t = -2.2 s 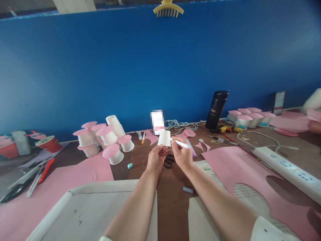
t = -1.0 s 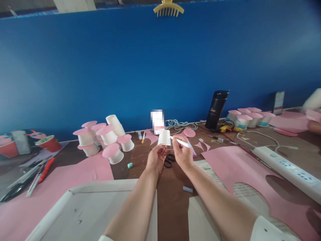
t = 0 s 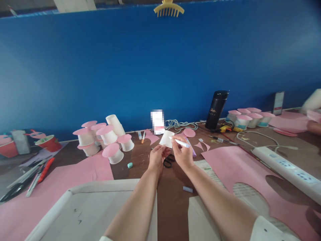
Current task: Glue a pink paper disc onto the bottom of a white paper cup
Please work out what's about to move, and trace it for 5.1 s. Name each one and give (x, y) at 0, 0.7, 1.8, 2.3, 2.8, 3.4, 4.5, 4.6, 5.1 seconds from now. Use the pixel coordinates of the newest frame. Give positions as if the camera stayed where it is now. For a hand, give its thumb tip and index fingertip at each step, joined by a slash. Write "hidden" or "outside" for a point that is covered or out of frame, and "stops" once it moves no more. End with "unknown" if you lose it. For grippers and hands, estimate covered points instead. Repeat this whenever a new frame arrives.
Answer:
white paper cup: (167, 139) (168, 139) (166, 137) (161, 134) stops
white marker pen: (181, 143) (181, 143) (184, 142) (178, 144) (177, 142) (175, 144) (174, 144) (176, 144) (177, 145)
left hand: (167, 145)/(166, 147) (167, 147)/(169, 151) (167, 145)/(169, 148) (163, 142)/(165, 143) (159, 143)/(159, 143) stops
right hand: (174, 140)/(172, 138) (174, 140)/(172, 137) (178, 138)/(176, 134) (173, 140)/(172, 136) (171, 139)/(168, 138) stops

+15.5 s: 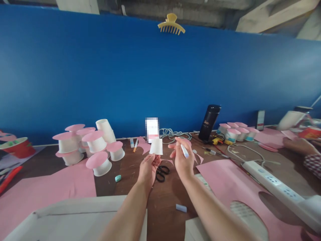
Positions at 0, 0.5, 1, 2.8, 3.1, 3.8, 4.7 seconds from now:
white paper cup: (156, 147) (157, 146) (159, 146) (176, 158) (157, 147) (166, 165) (166, 165)
white marker pen: (184, 150) (189, 130) (192, 116) (203, 143) (195, 143) (186, 144) (181, 145)
pink paper disc: (185, 143) (185, 143) (185, 143) (192, 134) (181, 136) (171, 142) (167, 153)
black-handled scissors: (161, 173) (161, 173) (161, 173) (151, 163) (138, 155) stops
left hand: (155, 154)/(155, 155) (155, 154)/(154, 155) (156, 153)/(156, 154) (172, 162)/(173, 162) (155, 154)/(156, 154) (156, 165)/(156, 168) (148, 155)/(149, 156)
right hand: (178, 142)/(176, 137) (202, 128)/(205, 128) (195, 116)/(192, 115) (195, 136)/(200, 138) (187, 139)/(190, 138) (179, 145)/(180, 141) (176, 146)/(176, 139)

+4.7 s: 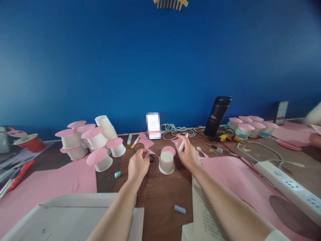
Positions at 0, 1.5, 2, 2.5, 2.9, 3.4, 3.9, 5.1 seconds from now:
white marker pen: (183, 143) (180, 144) (172, 149) (174, 147) (178, 146) (145, 149) (142, 151) (138, 155)
lavender marker cap: (180, 210) (157, 153) (153, 154) (160, 153) hidden hidden hidden hidden
purple glue stick: (184, 159) (184, 159) (184, 159) (184, 159) (184, 159) (184, 159) (184, 152) (177, 143)
left hand: (148, 152)/(148, 153) (155, 157)/(154, 156) (154, 156)/(155, 155) (158, 156)/(159, 154) (160, 156)/(161, 154) (141, 157)/(140, 159) (141, 155)/(137, 157) (175, 162)/(165, 161)
right hand: (177, 143)/(177, 135) (178, 136)/(170, 139) (167, 143)/(162, 149) (167, 142)/(160, 146) (172, 140)/(162, 147) (182, 138)/(185, 136) (181, 149)/(184, 146) (184, 136)/(179, 137)

